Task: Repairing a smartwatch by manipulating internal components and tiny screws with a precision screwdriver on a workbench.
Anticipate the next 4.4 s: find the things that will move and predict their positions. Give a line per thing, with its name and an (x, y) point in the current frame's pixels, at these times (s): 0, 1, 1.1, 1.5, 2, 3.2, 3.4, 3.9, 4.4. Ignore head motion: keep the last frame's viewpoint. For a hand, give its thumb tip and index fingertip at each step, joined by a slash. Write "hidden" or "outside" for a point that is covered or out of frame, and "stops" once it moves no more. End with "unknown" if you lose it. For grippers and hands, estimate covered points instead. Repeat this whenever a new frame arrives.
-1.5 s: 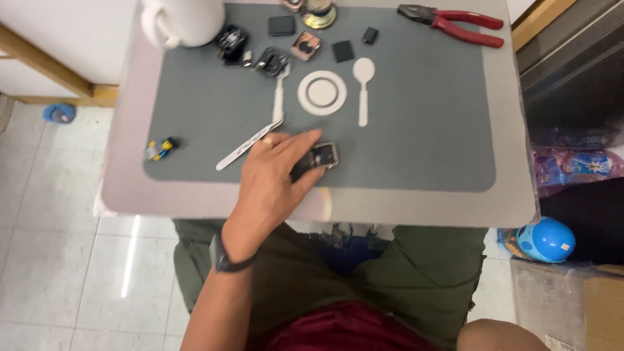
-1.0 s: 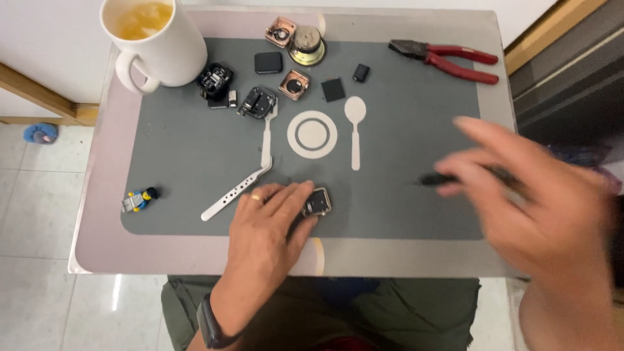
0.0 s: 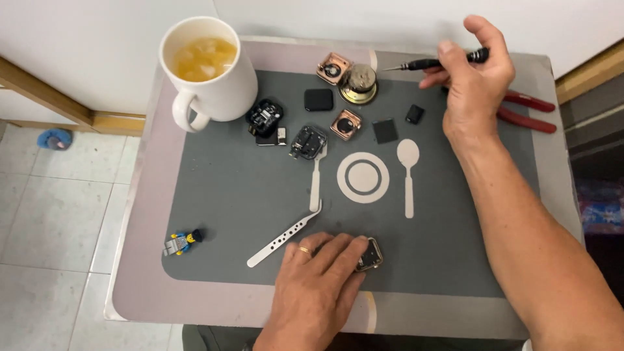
black precision screwdriver: (439, 62) (427, 64) (437, 68) (433, 198) (426, 234) (442, 251) (444, 262) (446, 268) (447, 275)
opened smartwatch body with metal rim: (367, 253) (369, 254) (370, 253) (371, 266) (370, 271) (377, 275) stops
left hand: (361, 267)/(364, 240) (365, 268)/(363, 240) (363, 268)/(363, 238) (377, 275)/(361, 246) (380, 260)/(369, 246) (377, 267)/(377, 265) (374, 262)/(376, 263) stops
right hand: (445, 45)/(467, 20) (437, 46)/(453, 26) (448, 53)/(462, 29) (443, 181)/(451, 148) (441, 222)/(445, 192) (458, 238)/(473, 207) (459, 250)/(483, 219) (459, 256)/(491, 229) (456, 262)/(490, 243)

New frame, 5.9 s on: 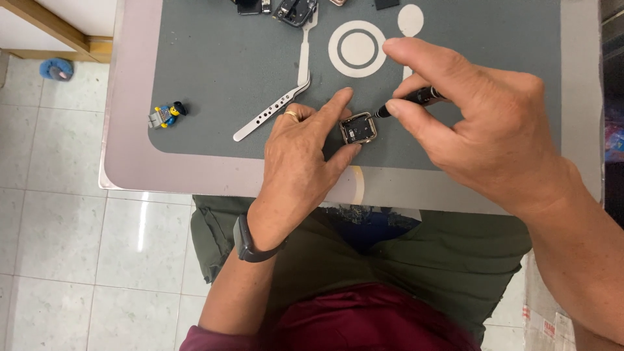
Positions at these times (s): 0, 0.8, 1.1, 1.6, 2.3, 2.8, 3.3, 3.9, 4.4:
black precision screwdriver: (411, 99) (407, 98) (404, 97) (396, 85) (382, 87) (380, 93) (377, 97) (374, 101) (373, 99)
right hand: (402, 90)/(395, 51) (396, 89)/(385, 51) (392, 86)/(380, 48) (388, 77)/(366, 38) (379, 88)/(342, 45) (374, 87)/(342, 57) (372, 95)/(339, 59) (376, 97)/(330, 68) (364, 97)/(329, 71)

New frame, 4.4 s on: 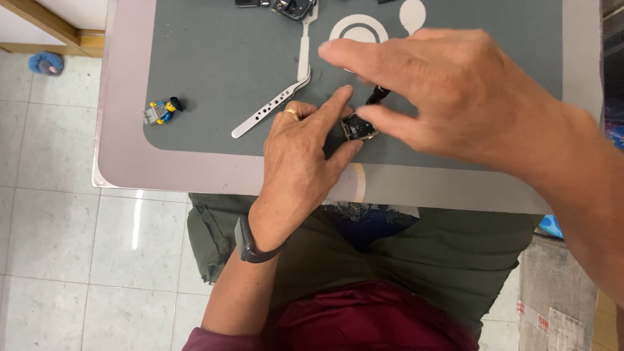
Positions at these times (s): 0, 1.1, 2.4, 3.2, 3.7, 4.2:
black precision screwdriver: (380, 93) (381, 89) (384, 86) (383, 101) stops
right hand: (370, 91)/(337, 63) (385, 87)/(346, 67) (384, 88)/(374, 81) (386, 100)/(368, 79) (379, 100)/(367, 81) (375, 95)/(363, 73)

